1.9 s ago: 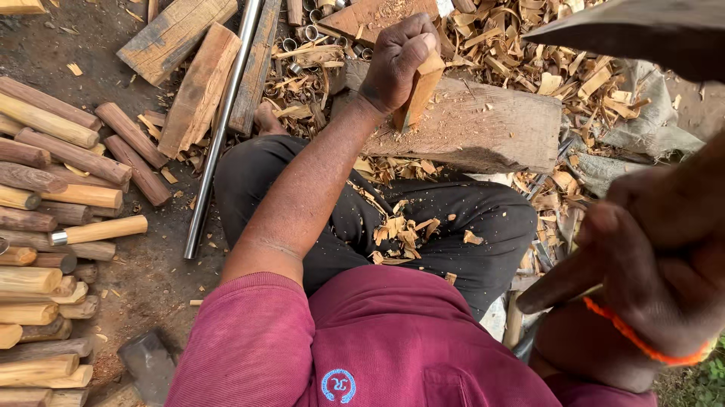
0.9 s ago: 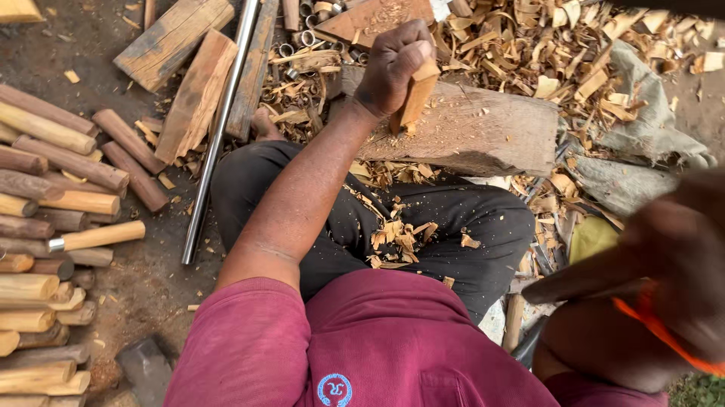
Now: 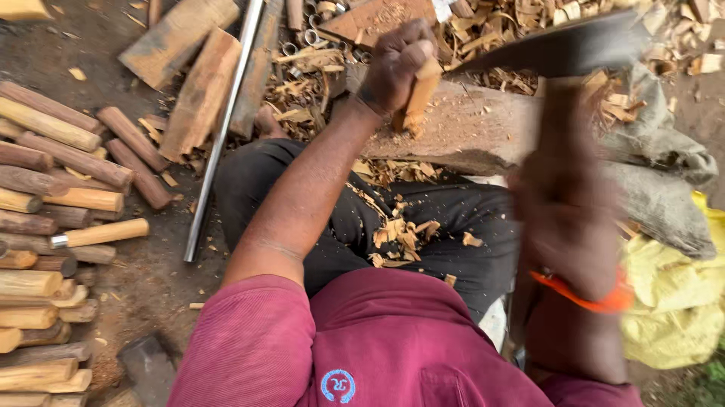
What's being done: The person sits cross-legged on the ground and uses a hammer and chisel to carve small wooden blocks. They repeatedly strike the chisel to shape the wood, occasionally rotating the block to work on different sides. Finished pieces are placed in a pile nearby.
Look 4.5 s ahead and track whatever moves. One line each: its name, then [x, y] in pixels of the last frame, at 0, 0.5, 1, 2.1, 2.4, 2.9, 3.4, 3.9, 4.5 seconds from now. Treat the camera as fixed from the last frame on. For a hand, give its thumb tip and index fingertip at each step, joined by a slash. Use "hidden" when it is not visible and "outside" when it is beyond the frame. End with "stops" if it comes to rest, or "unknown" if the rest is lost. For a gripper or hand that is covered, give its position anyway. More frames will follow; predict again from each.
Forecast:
small light wooden block: [421, 95] [417, 94] [422, 89] [418, 96] [415, 95] [399, 82] [383, 63] [368, 45] [401, 98]
steel-headed adze with wooden handle: [563, 130] [515, 132] [463, 146] [451, 162] [579, 189] [497, 170] [491, 174] [481, 167] [477, 156]
left hand: [425, 49]/[423, 62] [423, 48]/[421, 58] [424, 44]/[418, 59] [420, 44]/[414, 59] [414, 52]/[411, 60] [410, 20]/[410, 16] outside/[385, 1] outside [412, 122]/[394, 82]
right hand: [528, 196]/[590, 126] [517, 199]/[548, 136] [449, 191]/[470, 124] [450, 196]/[457, 129] [500, 213]/[567, 153] [476, 193]/[519, 136] [470, 196]/[511, 141] [462, 191]/[501, 136] [459, 182]/[499, 126]

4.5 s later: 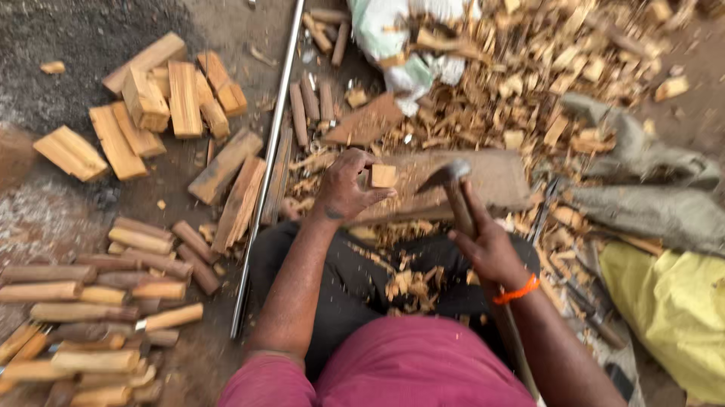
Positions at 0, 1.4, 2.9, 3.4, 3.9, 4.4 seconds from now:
small light wooden block: [383, 177] [351, 167] [393, 172] [394, 170] stops
steel-headed adze with wooden handle: [460, 209] [464, 217] [598, 190] [615, 184] [614, 178] [567, 146]
left hand: [395, 193]/[375, 168] [343, 159]/[345, 140] [384, 142]/[400, 150] stops
right hand: [452, 234]/[469, 182] [454, 240]/[472, 185] [548, 239]/[590, 173] [556, 229]/[590, 157] [558, 237]/[590, 163] [529, 230]/[540, 158]

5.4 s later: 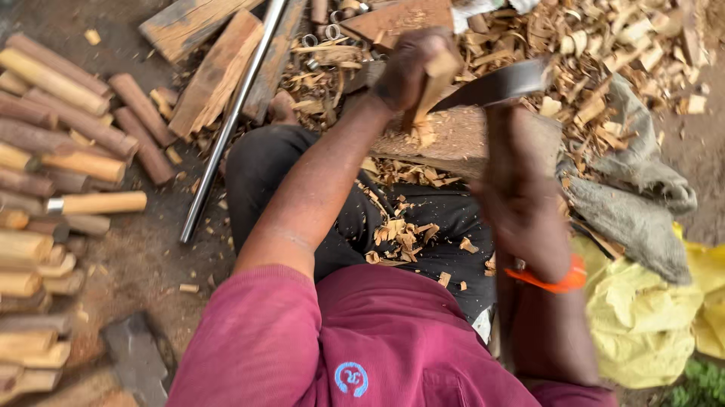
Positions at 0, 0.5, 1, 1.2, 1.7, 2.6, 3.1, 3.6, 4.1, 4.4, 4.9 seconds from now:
steel-headed adze with wooden handle: [506, 136] [479, 148] [474, 160] [600, 165] [465, 164] [709, 197] outside [714, 200] [626, 162] [456, 161] [481, 155]
left hand: [437, 44]/[451, 65] [437, 42]/[448, 61] [438, 45]/[445, 65] [432, 40]/[448, 55] [441, 35]/[443, 45] [447, 66]/[459, 76] [451, 68]/[461, 77] [447, 60]/[460, 67] [442, 53]/[460, 61] [433, 45]/[451, 53] [432, 35]/[447, 58]
right hand: [492, 192]/[524, 130] [458, 185]/[489, 116] [458, 184]/[491, 115] [540, 220]/[604, 158] [453, 196]/[480, 136] [569, 198]/[614, 163] [620, 236]/outside [601, 226]/[710, 162] [536, 208]/[623, 131] [458, 191]/[477, 117] [475, 200]/[502, 137]

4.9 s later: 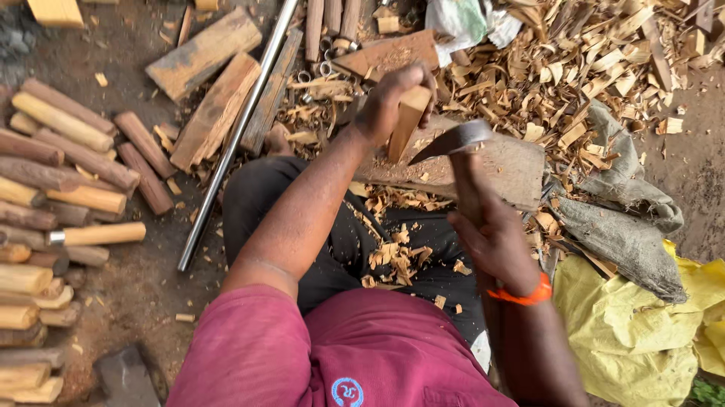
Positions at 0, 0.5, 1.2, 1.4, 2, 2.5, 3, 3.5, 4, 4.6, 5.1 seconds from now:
small light wooden block: [407, 122] [413, 117] [410, 121] [411, 122] [403, 117] [413, 128] [415, 130] [416, 130] [419, 132] [413, 125] [417, 126]
steel-headed adze with wooden handle: [467, 181] [458, 176] [520, 184] [565, 200] [462, 192] [501, 167] [506, 166] [505, 165] [591, 179] [451, 177] [463, 177]
left hand: [414, 73]/[431, 92] [424, 80]/[437, 90] [412, 74]/[430, 82] [417, 76]/[427, 86] [408, 62]/[425, 87] [425, 91]/[433, 98] [429, 95]/[436, 106] [429, 86]/[434, 96] [433, 94]/[438, 106] [423, 85]/[435, 95] [424, 77]/[436, 90]
right hand: [464, 224]/[485, 164] [463, 212]/[473, 154] [491, 234]/[524, 172] [497, 230]/[565, 158] [448, 223]/[477, 167] [499, 212]/[547, 133] [494, 199]/[531, 127] [485, 200]/[516, 134] [561, 228]/[625, 165] [444, 213]/[454, 154] [460, 198]/[477, 145]

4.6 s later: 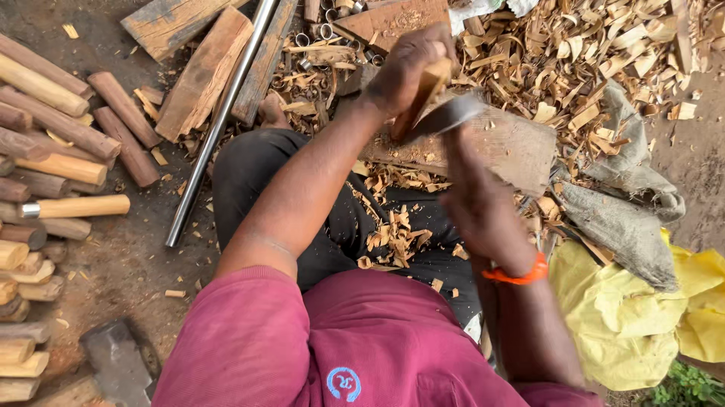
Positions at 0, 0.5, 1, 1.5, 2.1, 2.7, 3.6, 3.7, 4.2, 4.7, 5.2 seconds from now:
small light wooden block: [421, 97] [425, 98] [429, 97] [427, 97] [422, 99] [419, 112] [427, 110] [429, 109] [429, 109] [427, 103] [426, 102]
steel-headed adze with wooden handle: [461, 158] [474, 159] [486, 165] [485, 169] [447, 170] [545, 173] [492, 167] [530, 156] [502, 162] [486, 162] [465, 170]
left hand: [436, 52]/[447, 64] [437, 43]/[448, 58] [440, 47]/[450, 61] [434, 48]/[447, 58] [435, 43]/[447, 62] [434, 68]/[444, 84] [449, 70]/[451, 80] [451, 63]/[452, 74] [448, 53]/[457, 51] [446, 51]/[452, 62] [445, 56]/[451, 61]
right hand: [451, 197]/[466, 134] [469, 182]/[493, 124] [466, 188]/[483, 147] [458, 208]/[491, 147] [443, 203]/[464, 139] [506, 222]/[545, 170] [491, 189]/[548, 109] [504, 203]/[553, 140] [480, 194]/[519, 138] [510, 217]/[545, 169] [455, 194]/[483, 123]

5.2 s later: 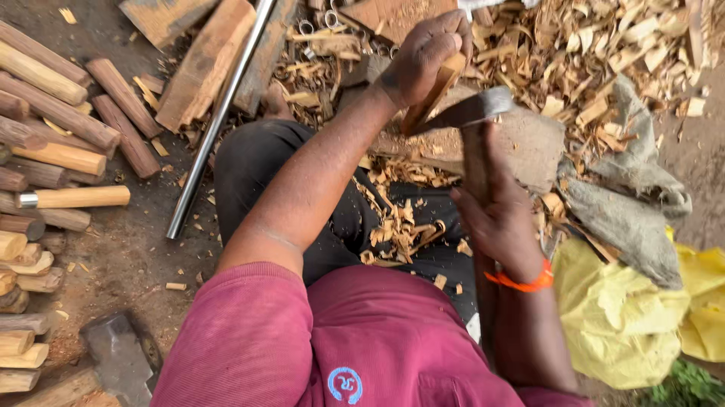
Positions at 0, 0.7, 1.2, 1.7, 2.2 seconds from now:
small light wooden block: [434, 90] [422, 83] [421, 84] [430, 90] [443, 113]
steel-headed adze with wooden handle: [476, 161] [557, 171] [528, 175] [496, 175] [476, 173]
left hand: [454, 40]/[460, 46] [440, 13]/[452, 48] [438, 17]/[450, 41] [461, 46]/[449, 34] [413, 135]/[431, 103]
right hand: [463, 186]/[497, 110] [503, 219]/[558, 149] [488, 210]/[550, 137] [476, 204]/[513, 143] [456, 192]/[497, 142]

